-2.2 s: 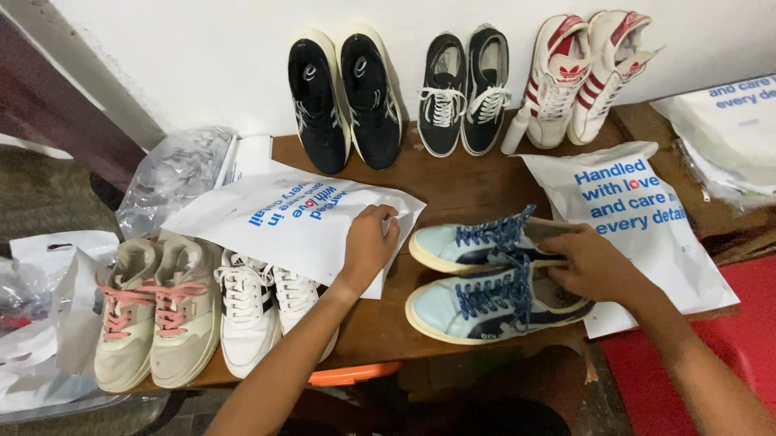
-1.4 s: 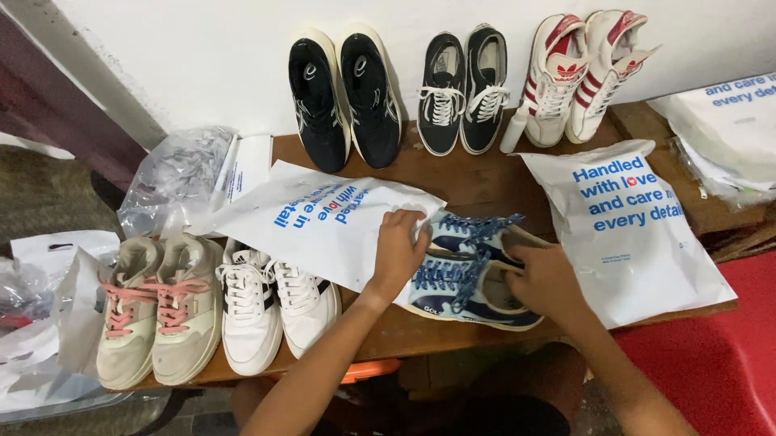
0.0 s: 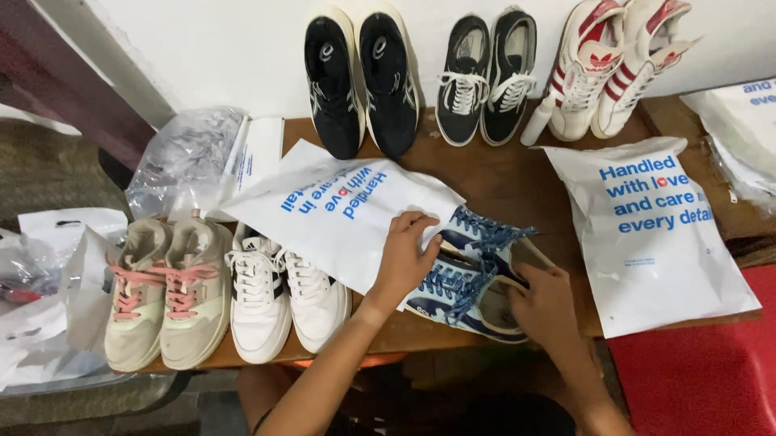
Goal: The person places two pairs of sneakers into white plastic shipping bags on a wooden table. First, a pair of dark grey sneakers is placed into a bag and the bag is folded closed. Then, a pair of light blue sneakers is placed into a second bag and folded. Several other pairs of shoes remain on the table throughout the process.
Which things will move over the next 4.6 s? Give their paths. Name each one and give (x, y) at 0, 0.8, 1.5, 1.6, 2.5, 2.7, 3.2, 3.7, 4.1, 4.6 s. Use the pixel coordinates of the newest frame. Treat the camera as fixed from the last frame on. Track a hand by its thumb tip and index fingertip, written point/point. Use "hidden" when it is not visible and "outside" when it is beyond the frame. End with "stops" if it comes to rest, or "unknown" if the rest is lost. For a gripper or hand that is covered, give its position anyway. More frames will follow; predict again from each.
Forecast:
white plastic bag with blue lettering: (346, 212) (360, 217) (355, 233) (355, 233) (359, 217) (367, 215) (387, 221) (385, 223) (383, 213) (385, 213)
left hand: (440, 239)/(440, 225) (385, 267)/(356, 270) (403, 304)/(398, 311) (403, 325)/(395, 358) (497, 198)/(478, 214) (487, 190)/(483, 188) (417, 310)/(406, 298) (420, 303)/(422, 301) (423, 283)/(426, 256) (433, 246)/(434, 246)
right hand: (513, 287)/(511, 275) (499, 285)/(496, 275) (479, 279)/(481, 269) (477, 280)/(480, 279) (479, 278)/(475, 267) (475, 276)/(477, 266) (459, 286)/(476, 261) (465, 265)/(472, 266) (465, 265)/(470, 256) (479, 220)/(472, 211)

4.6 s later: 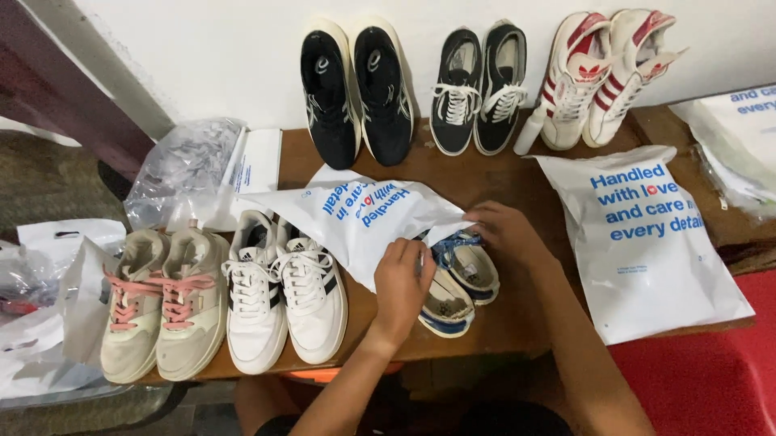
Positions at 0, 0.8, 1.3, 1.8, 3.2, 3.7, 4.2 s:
pair of light blue sneakers: (453, 276) (454, 283) (440, 291) (425, 226) hidden hidden hidden
white plastic bag with blue lettering: (378, 220) (387, 229) (393, 223) (421, 187) (438, 280) (434, 323) (441, 312)
left hand: (425, 253)/(426, 253) (414, 321)/(387, 291) (381, 312)/(372, 284) (344, 222)/(350, 227) (344, 346)/(362, 308) (347, 364)/(367, 371) (402, 354)/(400, 357)
right hand: (471, 227)/(465, 219) (481, 242)/(473, 225) (499, 251)/(489, 240) (510, 206)/(510, 211) (617, 321)/(601, 301) (562, 362)/(536, 347) (496, 319)/(485, 309)

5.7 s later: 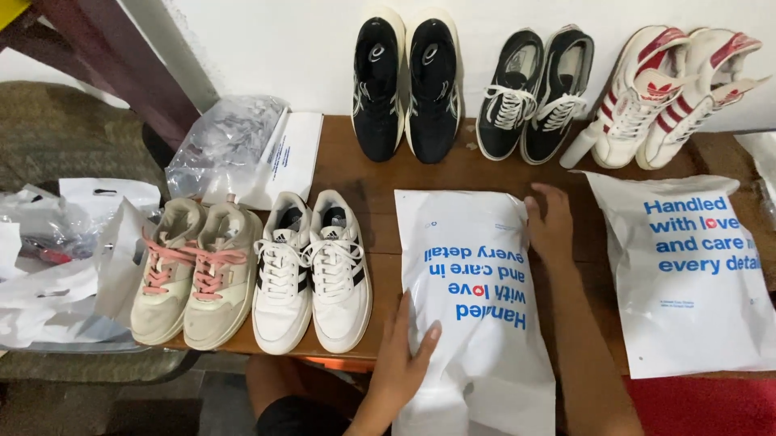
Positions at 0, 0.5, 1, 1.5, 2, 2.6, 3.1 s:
white plastic bag with blue lettering: (475, 303) (474, 301) (451, 304) (458, 294) (485, 273) (472, 272) (476, 282)
left hand: (437, 328)/(405, 290) (444, 385)/(448, 334) (448, 397)/(426, 353) (456, 301)/(427, 286) (445, 209)/(436, 199) (400, 210)/(382, 208) (401, 179)/(406, 184)
right hand: (527, 201)/(528, 188) (485, 206)/(474, 193) (539, 250)/(547, 240) (545, 313)/(560, 325) (513, 362)/(530, 386) (531, 286)/(541, 288) (557, 204)/(550, 204)

